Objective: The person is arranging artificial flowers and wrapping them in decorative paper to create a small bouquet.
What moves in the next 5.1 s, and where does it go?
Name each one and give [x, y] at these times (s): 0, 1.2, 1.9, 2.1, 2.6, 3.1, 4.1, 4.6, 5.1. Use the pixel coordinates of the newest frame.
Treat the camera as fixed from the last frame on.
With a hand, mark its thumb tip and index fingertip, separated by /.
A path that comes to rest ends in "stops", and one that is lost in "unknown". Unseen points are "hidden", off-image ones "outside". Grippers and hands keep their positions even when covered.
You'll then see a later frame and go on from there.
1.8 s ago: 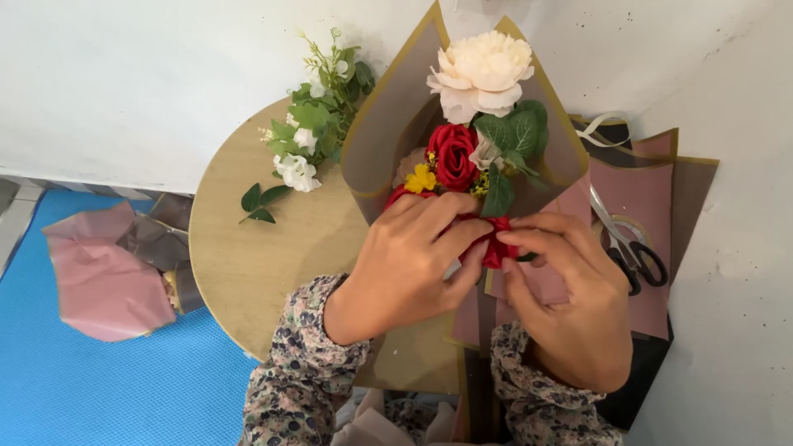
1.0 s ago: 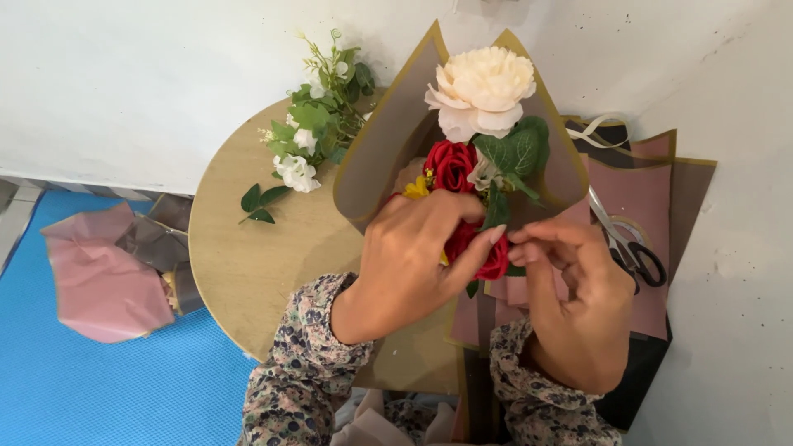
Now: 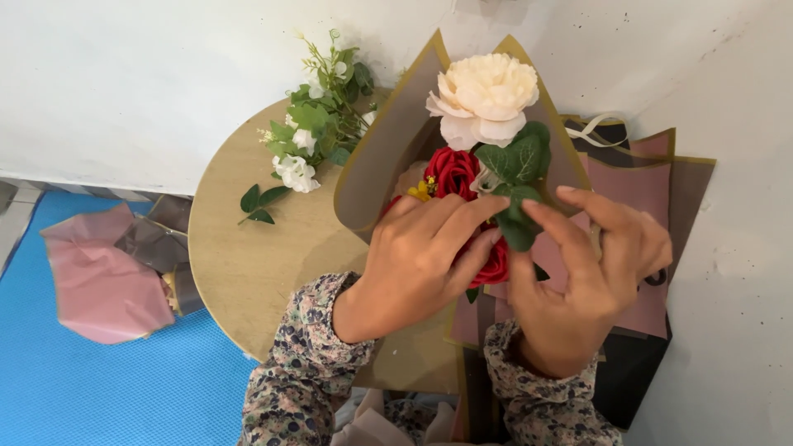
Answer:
artificial flower bouquet in gray gold-edged paper: [454, 176] [454, 168] [452, 157] [452, 159] stops
left hand: [492, 224]/[502, 204] [482, 243]/[479, 229] [467, 231]/[477, 220] [461, 232]/[476, 225] [469, 242]/[476, 235] [477, 243]/[476, 238] [439, 223]/[415, 212] [412, 206]/[415, 214] [421, 212]/[430, 209]
right hand: [546, 225]/[527, 205] [501, 247]/[507, 253] [521, 244]/[538, 236] [559, 238]/[545, 237] [502, 232]/[503, 231] [489, 247]/[501, 228] [504, 247]/[498, 238] stops

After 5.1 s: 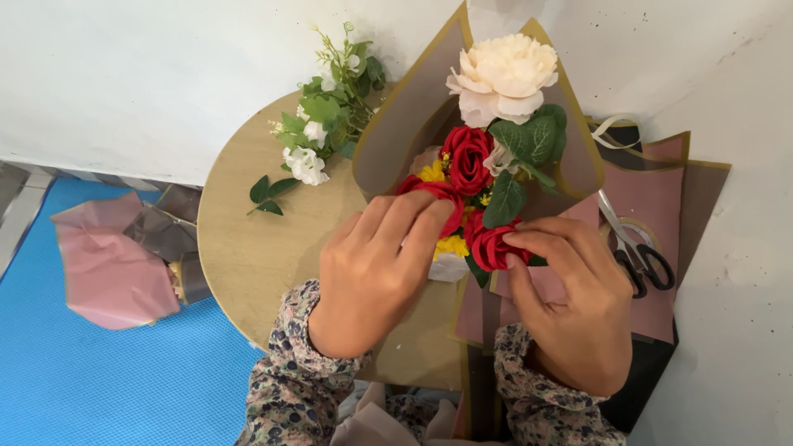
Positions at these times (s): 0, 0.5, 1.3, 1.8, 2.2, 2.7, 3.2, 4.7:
artificial flower bouquet in gray gold-edged paper: [470, 161] [471, 158] [471, 162] [471, 172] [464, 186] [463, 192] [462, 189] [461, 172]
left hand: [435, 209]/[444, 206] [441, 217]/[438, 188] [446, 211]/[432, 215] [470, 211]/[484, 190] [431, 201]/[451, 204] [470, 219]/[461, 197] [497, 258]/[463, 186] [478, 274]/[489, 258]
right hand: [517, 248]/[511, 239] [516, 249]/[510, 238] [513, 252]/[507, 240] [508, 281]/[501, 268] [505, 283]/[501, 273] [501, 283]/[496, 264] [510, 254]/[519, 248] [532, 235]/[522, 239]

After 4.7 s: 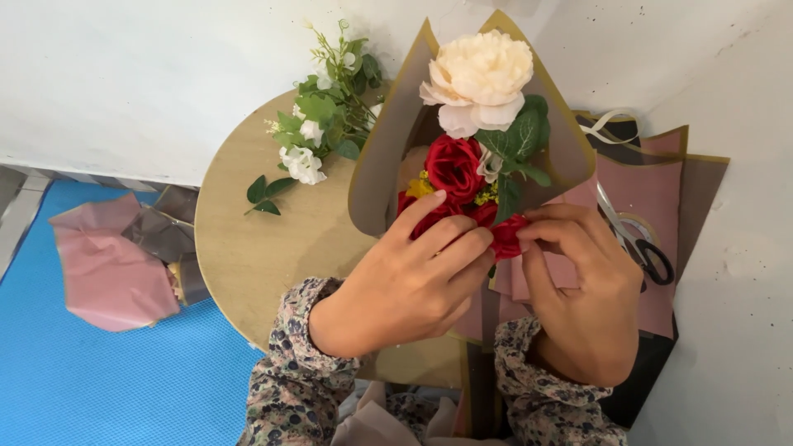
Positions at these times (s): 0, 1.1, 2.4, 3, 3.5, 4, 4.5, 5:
artificial flower bouquet in gray gold-edged paper: [457, 170] [458, 171] [457, 170] [457, 164] [459, 163] [457, 164] [455, 156] [452, 153]
left hand: [475, 272]/[485, 255] [480, 271]/[484, 250] [485, 240]/[478, 248] [478, 241]/[484, 228] [478, 234]/[488, 227] [474, 234]/[488, 224] [487, 231]/[482, 211] [490, 229]/[479, 209]
right hand: [528, 231]/[518, 236] [529, 241]/[501, 243] [514, 236]/[511, 230] [511, 244]/[513, 219] [520, 247]/[507, 219] [541, 234]/[550, 224] [551, 237]/[558, 237] [493, 246]/[517, 270]

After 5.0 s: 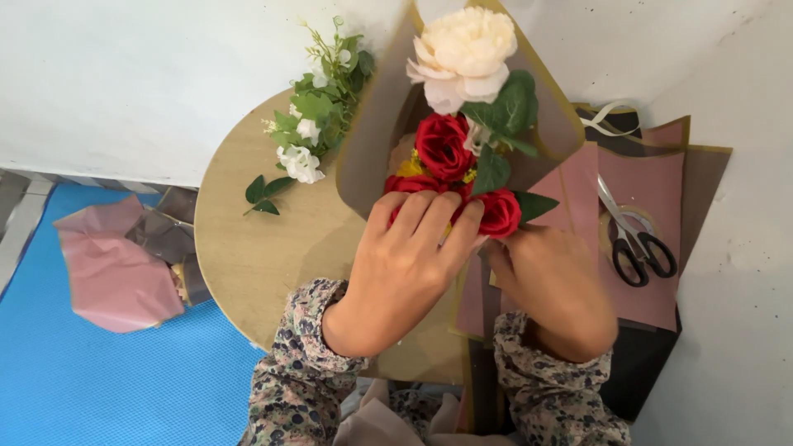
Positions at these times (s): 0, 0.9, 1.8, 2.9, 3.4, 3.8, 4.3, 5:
artificial flower bouquet in gray gold-edged paper: [449, 149] [456, 167] [457, 173] [458, 155] [460, 156] stops
left hand: [487, 225]/[475, 206] [477, 242]/[503, 214] [471, 284]/[433, 235] [461, 267]/[437, 224] [452, 271]/[437, 245] [451, 264]/[430, 225] [453, 255]/[430, 215] [438, 243]/[440, 224]
right hand: [492, 242]/[517, 266] [515, 250]/[511, 228] [545, 203]/[560, 193] [479, 226]/[448, 212] [445, 224]/[456, 217] [461, 220]/[461, 217] [459, 225]/[453, 222] [455, 229]/[452, 227]

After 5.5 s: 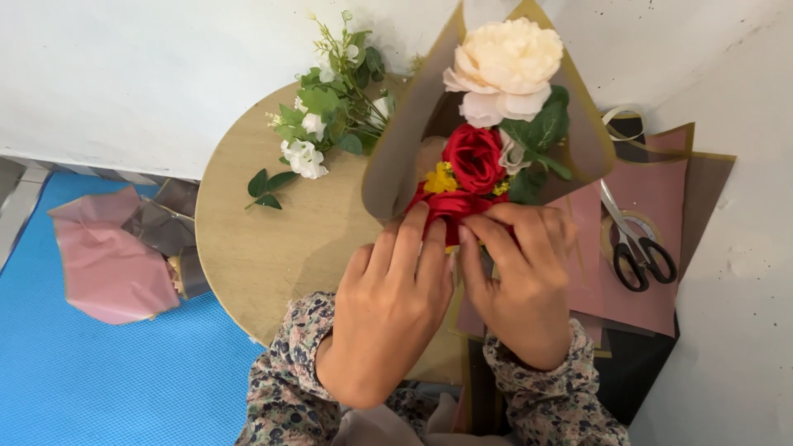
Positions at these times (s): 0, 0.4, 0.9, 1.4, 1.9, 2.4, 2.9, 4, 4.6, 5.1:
artificial flower bouquet in gray gold-edged paper: [478, 160] [482, 161] [490, 164] [523, 155] [558, 142] [552, 141] [539, 116] [536, 108] stops
left hand: [450, 245]/[439, 223] [469, 246]/[443, 233] [454, 231]/[448, 229] [475, 234]/[475, 216] [425, 234]/[417, 118] [416, 228]/[422, 187] [416, 222]/[416, 187] [419, 225]/[411, 186] stops
right hand: [465, 225]/[468, 221] [469, 221]/[471, 222] [478, 221]/[471, 220] [501, 208]/[498, 198] [555, 184]/[552, 164] [589, 178]/[583, 177] [574, 180]/[568, 183] [487, 189]/[486, 176] [521, 182]/[515, 181] [518, 178]/[511, 169]

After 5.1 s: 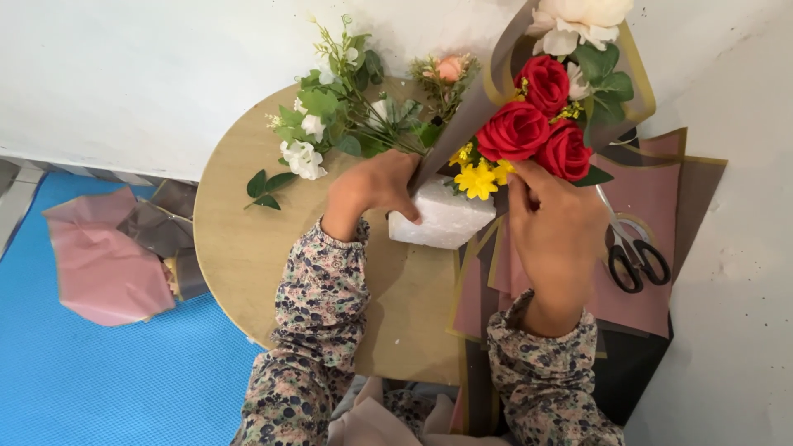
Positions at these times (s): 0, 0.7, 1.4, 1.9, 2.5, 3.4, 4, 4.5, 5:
artificial flower bouquet in gray gold-edged paper: [535, 108] [535, 108] [564, 148] [567, 151] [566, 152] [581, 181] stops
left hand: [420, 226]/[409, 185] [419, 221]/[412, 185] [424, 229]/[421, 195] [426, 233]/[424, 197] [425, 233]/[424, 195] [423, 236]/[445, 177] stops
right hand: [518, 176]/[511, 167] [472, 199]/[464, 190] [557, 183]/[573, 175] [552, 192]/[562, 188] [542, 188]/[534, 182] [612, 185]/[614, 185] [599, 182]/[594, 188] [593, 189]/[592, 167] [667, 190]/[656, 176]

